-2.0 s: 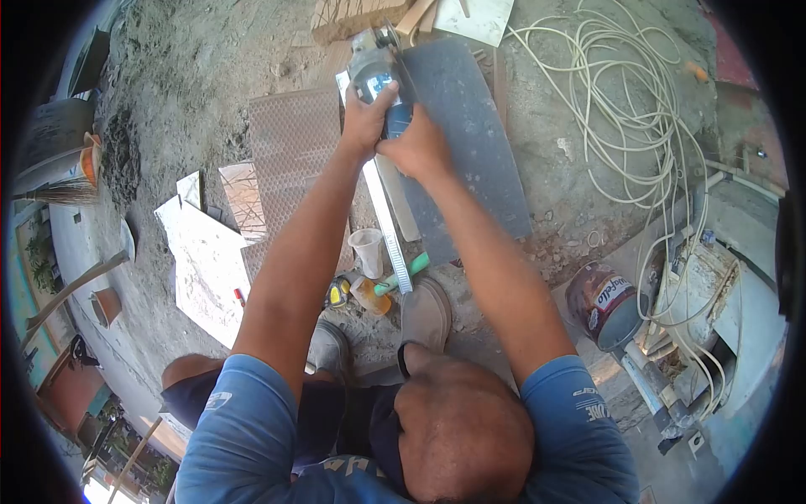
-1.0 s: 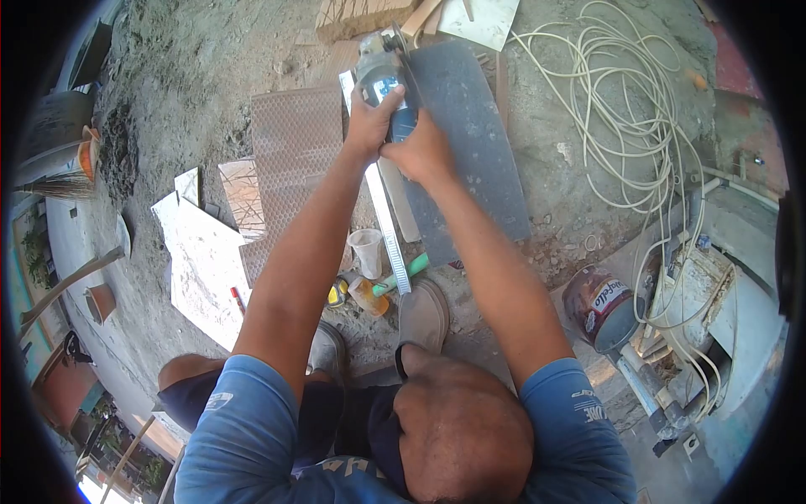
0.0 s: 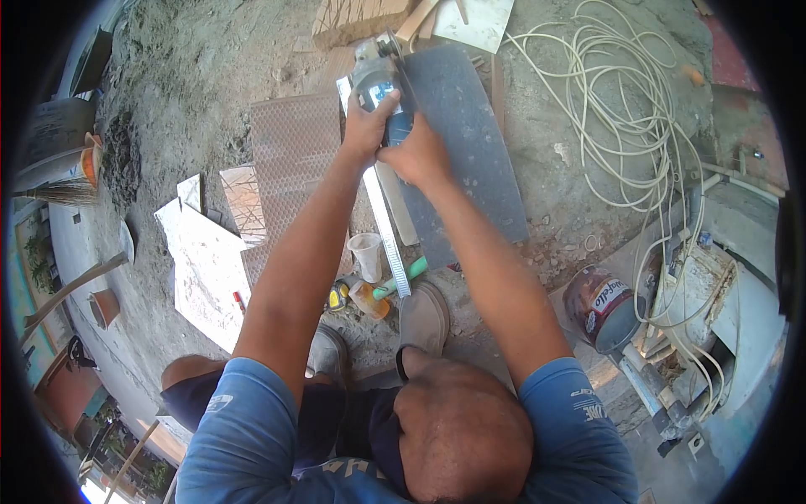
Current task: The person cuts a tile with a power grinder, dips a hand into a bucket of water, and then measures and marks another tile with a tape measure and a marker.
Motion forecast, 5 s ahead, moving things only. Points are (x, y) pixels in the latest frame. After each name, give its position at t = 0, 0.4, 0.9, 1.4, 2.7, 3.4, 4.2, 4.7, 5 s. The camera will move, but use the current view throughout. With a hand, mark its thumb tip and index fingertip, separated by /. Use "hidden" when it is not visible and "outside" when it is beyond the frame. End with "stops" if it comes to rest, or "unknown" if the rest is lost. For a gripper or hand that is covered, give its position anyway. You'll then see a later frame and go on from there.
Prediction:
blue and grey angle grinder: (382, 88) (380, 87) (383, 91) (383, 92) (386, 97) (391, 109) (387, 98) (392, 108) (391, 104)
left hand: (396, 91)/(379, 87) (394, 89)/(376, 83) (383, 187)/(374, 197) (436, 254)/(434, 262) (434, 253)/(429, 266) (434, 252)/(429, 265) stops
right hand: (387, 153)/(414, 127) (384, 148)/(411, 124) (386, 151)/(416, 123) (386, 152)/(416, 123) (389, 160)/(420, 128) (394, 174)/(427, 138) (390, 162)/(423, 125) (395, 173)/(428, 136) (395, 169)/(427, 132)

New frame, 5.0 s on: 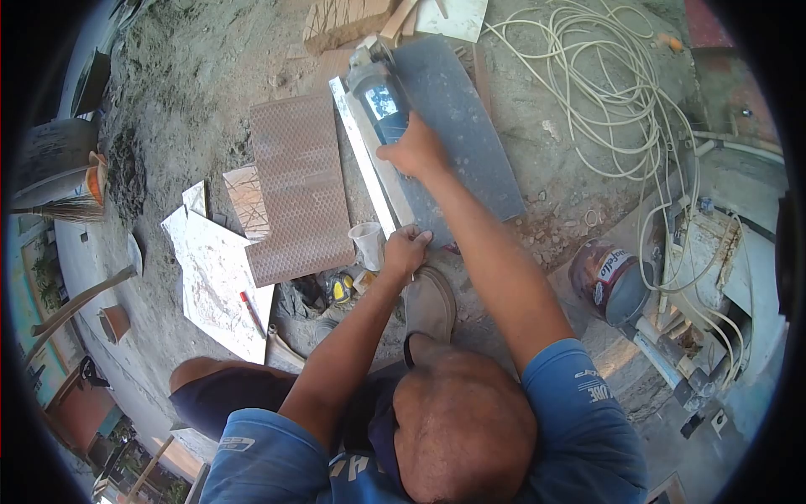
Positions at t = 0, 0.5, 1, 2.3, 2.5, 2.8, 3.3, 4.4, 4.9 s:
blue and grey angle grinder: (378, 93) (375, 89) (381, 101) (385, 110) (389, 116) (389, 119) (395, 129) hidden (396, 132)
right hand: (386, 152)/(415, 117) (382, 146)/(412, 110) (389, 161)/(419, 125) (392, 168)/(423, 132) (394, 174)/(424, 139) (394, 179)/(424, 143) (400, 189)/(429, 151) unknown

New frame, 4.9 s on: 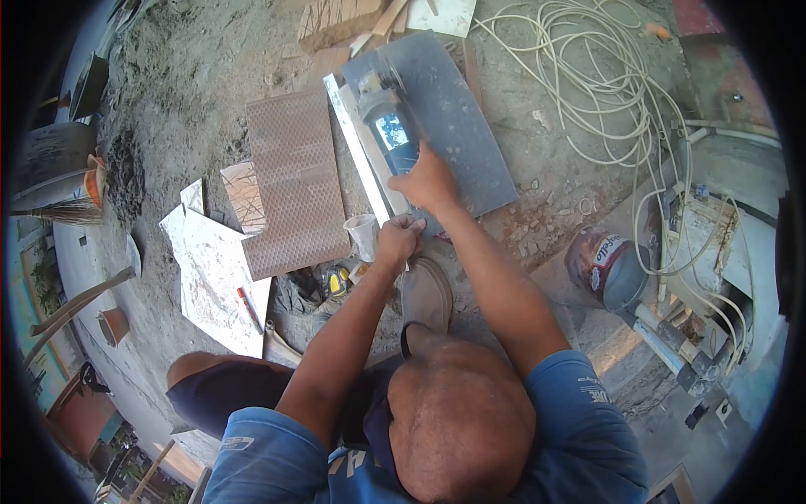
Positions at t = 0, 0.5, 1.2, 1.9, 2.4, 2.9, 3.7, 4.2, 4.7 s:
blue and grey angle grinder: (388, 122) (394, 134) (382, 107) (370, 90) (386, 119) (395, 135) (400, 142) (405, 156) (406, 159)
right hand: (395, 181)/(425, 143) (402, 192)/(429, 156) (389, 165)/(418, 129) (379, 146)/(408, 111) (395, 178)/(425, 140) (404, 197)/(433, 159) (408, 203)/(435, 167) (411, 218)/(436, 182) (411, 218)/(437, 184)

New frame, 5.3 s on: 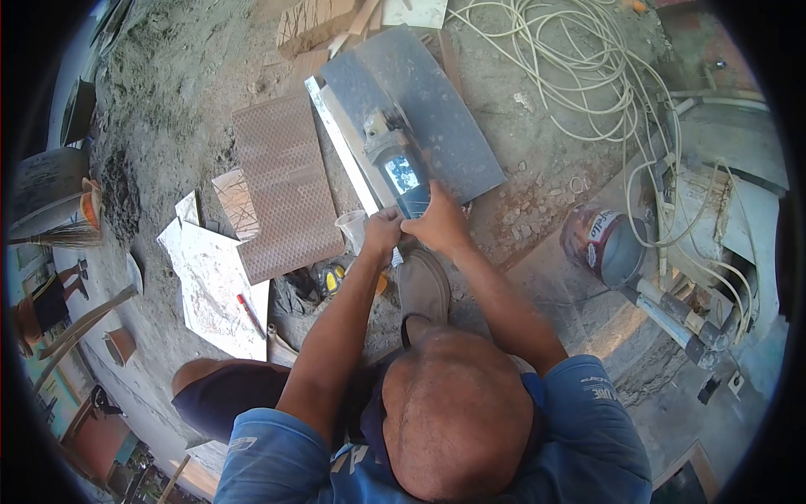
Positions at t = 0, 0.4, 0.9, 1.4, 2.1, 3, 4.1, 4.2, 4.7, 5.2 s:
blue and grey angle grinder: (397, 164) (397, 166) (403, 175) (409, 187) (414, 196) (421, 207) (437, 234) (437, 237) (442, 244) (449, 252)
right hand: (411, 221)/(428, 189) (414, 223)/(431, 190) (419, 232)/(434, 199) (422, 243)/(439, 208) (429, 251)/(446, 218) (434, 262)/(450, 225) (447, 288)/(463, 254) (448, 291)/(464, 256) (450, 298)/(468, 261) (455, 306)/(475, 268)

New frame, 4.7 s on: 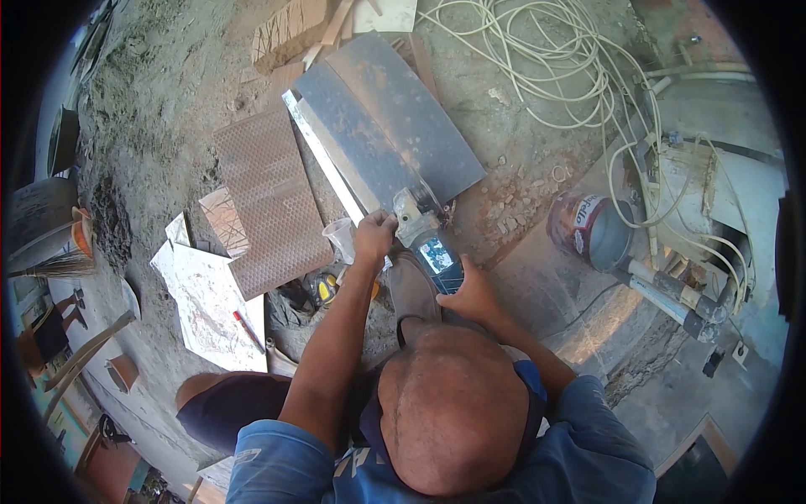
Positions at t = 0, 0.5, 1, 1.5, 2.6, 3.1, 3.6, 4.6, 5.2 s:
blue and grey angle grinder: (428, 244) (436, 252) (419, 228) (432, 248) (402, 204) (385, 178) (414, 220) (435, 250) (433, 247)
right hand: (440, 296)/(455, 258) (446, 304)/(463, 265) (433, 283)/(449, 244) (446, 299)/(463, 261) (418, 257)/(431, 218) (403, 234)/(420, 194) (430, 276)/(446, 235) (449, 303)/(465, 264) (447, 300)/(464, 262)

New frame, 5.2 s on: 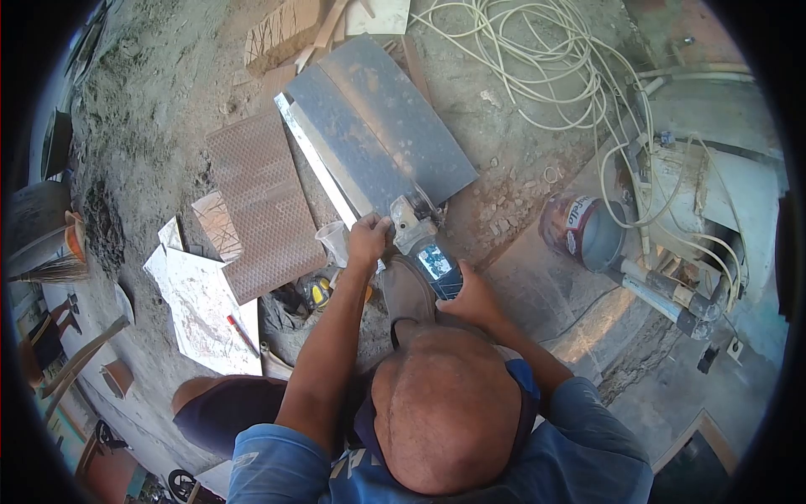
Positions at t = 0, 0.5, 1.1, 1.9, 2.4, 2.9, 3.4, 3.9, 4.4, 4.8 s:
blue and grey angle grinder: (426, 249) (428, 253) (397, 208) (356, 149) (331, 120) (313, 95) (332, 119) (411, 123) (460, 128) (461, 110)
left hand: (389, 218)/(387, 231) (387, 218)/(386, 232) (385, 221)/(388, 227) (388, 220)/(389, 229) (389, 219)/(389, 232) (389, 219)/(387, 232) (390, 217)/(388, 231) (384, 214)/(377, 222) (380, 201)/(340, 153) (393, 195)/(359, 150)
right hand: (441, 302)/(456, 264) (442, 306)/(457, 266) (412, 262)/(426, 222) (376, 204)/(393, 166) (350, 173)/(375, 132) (329, 146)/(353, 106) (352, 174)/(377, 132) (414, 187)/(431, 149) (471, 180)/(492, 142) (471, 163)/(493, 123)

